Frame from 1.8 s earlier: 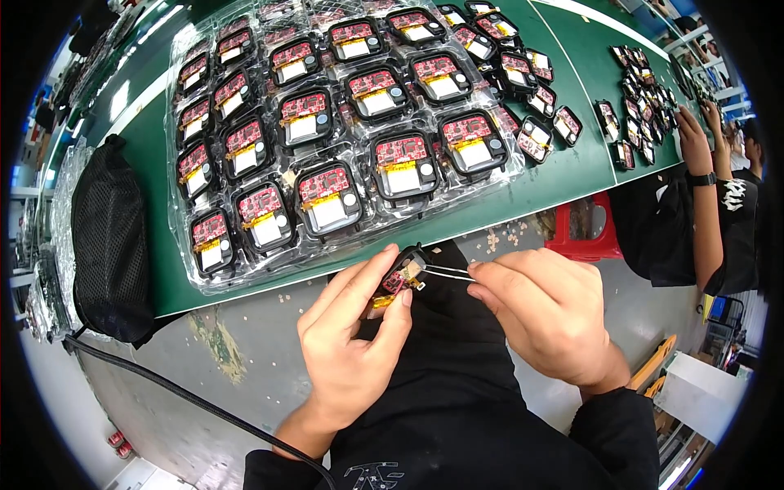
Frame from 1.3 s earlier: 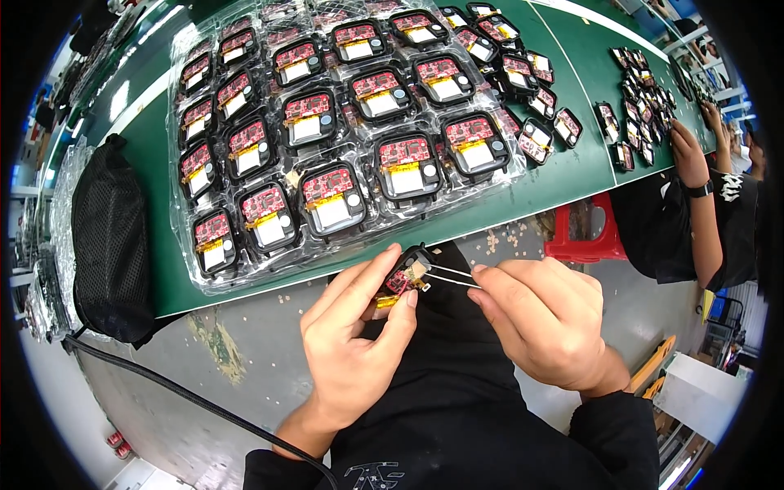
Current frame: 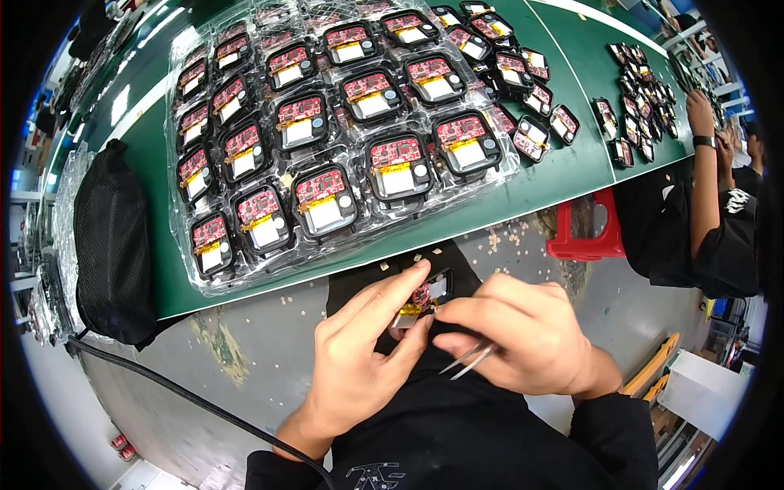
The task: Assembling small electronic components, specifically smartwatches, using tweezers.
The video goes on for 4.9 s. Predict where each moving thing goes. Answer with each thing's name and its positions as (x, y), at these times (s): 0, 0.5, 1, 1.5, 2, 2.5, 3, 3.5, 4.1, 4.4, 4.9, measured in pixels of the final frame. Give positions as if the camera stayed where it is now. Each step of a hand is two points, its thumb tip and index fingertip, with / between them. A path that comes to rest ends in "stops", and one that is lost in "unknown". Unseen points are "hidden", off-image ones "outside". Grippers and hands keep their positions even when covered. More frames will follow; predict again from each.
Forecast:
metal tweezers: (473, 358) (423, 360) (467, 326) (479, 306) (495, 307) (500, 317) (496, 301) (482, 307) (490, 2) (577, 21) (643, 82)
black smartwatch case with red circuit board: (424, 298) (411, 310) (410, 302) (406, 292) (409, 290) (418, 288) (412, 284) (442, 312) (500, 24) (586, 35) hidden
left hand: (426, 322)/(419, 261) (414, 330)/(415, 272) (421, 326)/(413, 273) (408, 302)/(405, 268) (412, 303)/(403, 270) (420, 304)/(413, 266) (416, 304)/(407, 263) (427, 323)/(435, 297) (459, 344)/(468, 297) (444, 335)/(450, 292) (431, 326)/(435, 285)
right hand: (461, 338)/(450, 310) (441, 336)/(403, 322) (453, 312)/(429, 293) (448, 306)/(441, 287) (443, 296)/(441, 284) (442, 292)/(447, 279) (438, 290)/(441, 279) (440, 307)/(440, 287) (484, 26)/(495, 21) (578, 31)/(585, 33) (640, 101)/(637, 91)

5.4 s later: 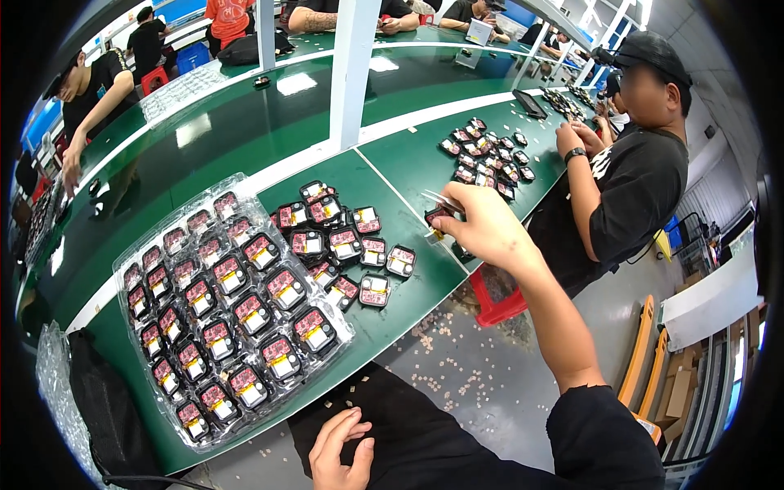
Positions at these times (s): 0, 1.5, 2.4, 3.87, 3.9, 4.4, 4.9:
metal tweezers: (443, 202) (372, 387) (348, 384) (378, 411) (379, 410) (367, 411) (363, 413)
black smartwatch case with red circuit board: (440, 219) (362, 406) (350, 414) (354, 422) (355, 422) (348, 420) (341, 419)
left hand: (366, 439)/(358, 411) (360, 425)/(355, 411) (347, 420)/(329, 398) (350, 425)/(329, 417) (350, 425)/(329, 417) (343, 424)/(324, 419) (338, 423)/(317, 418)
right hand: (438, 222)/(447, 209) (359, 403)/(362, 402) (364, 412)/(337, 381) (402, 403)/(397, 398) (402, 403)/(397, 398) (403, 411)/(386, 403) (399, 415)/(383, 406)

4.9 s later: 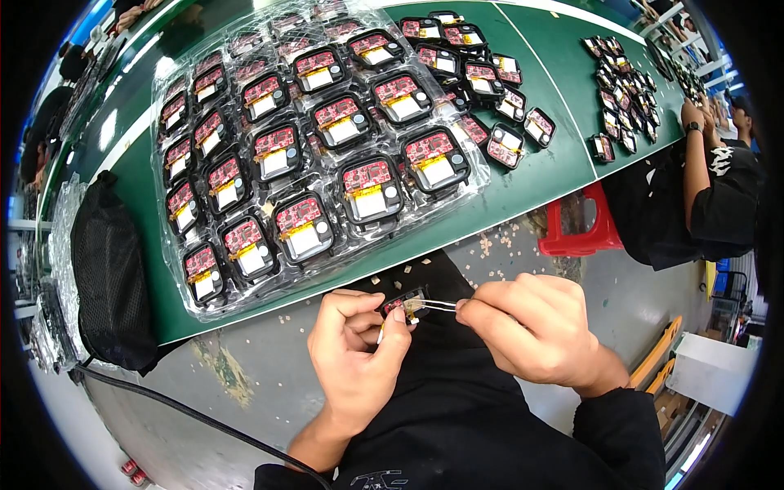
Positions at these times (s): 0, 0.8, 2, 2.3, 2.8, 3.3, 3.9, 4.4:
metal tweezers: (442, 306) (441, 320) (430, 303) (436, 305) (463, 312) (513, 266) (495, 343) (462, 349)
black smartwatch case with red circuit board: (403, 306) (396, 301) (385, 296) (386, 300) (372, 300) (397, 313) (410, 310) (409, 311)
small tan adhesive backing: (413, 305) (405, 297) (394, 292) (397, 299) (429, 315) (480, 242) hidden hidden
left hand: (400, 311)/(376, 297) (390, 308)/(361, 298) (381, 305)/(351, 298) (380, 306)/(352, 300) (362, 305)/(336, 296) (385, 319)/(375, 313) (404, 321)/(379, 310) (410, 318)/(404, 292)
right hand: (484, 322)/(474, 304) (463, 332)/(468, 319) (450, 320)/(454, 311) (454, 315)/(461, 303) (481, 319)/(484, 303) (514, 279)/(511, 261) (441, 324)/(449, 311) (438, 317)/(435, 309)

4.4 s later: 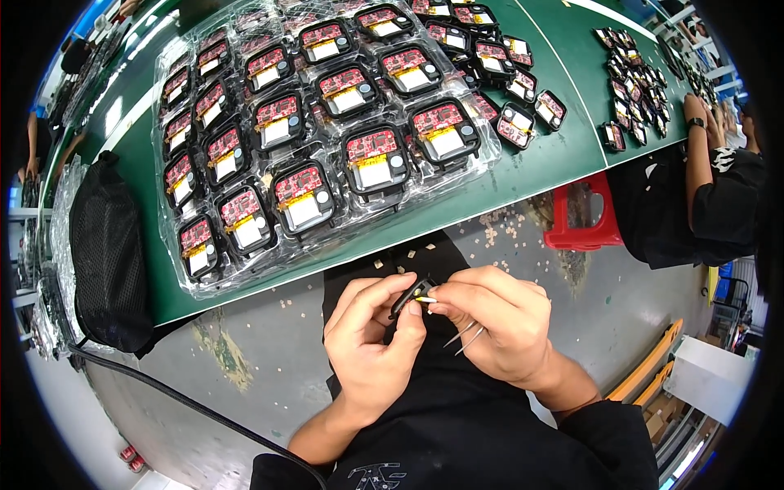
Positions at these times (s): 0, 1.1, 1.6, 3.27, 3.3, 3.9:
metal tweezers: (467, 336) (473, 301) (455, 321) (475, 299) (473, 296) (428, 334)
black smartwatch case with red circuit board: (413, 294) (407, 299) (429, 326) (399, 350) (397, 348) (380, 340)
left hand: (414, 302)/(408, 274) (403, 306)/(397, 281) (412, 335)/(417, 316) (407, 375)/(375, 309) (403, 378)/(373, 308) (400, 416)/(359, 306)
right hand: (443, 301)/(441, 292) (431, 294)/(442, 272) (430, 326)/(436, 313) (428, 343)/(408, 308) (426, 346)/(406, 309) (398, 372)/(375, 339)

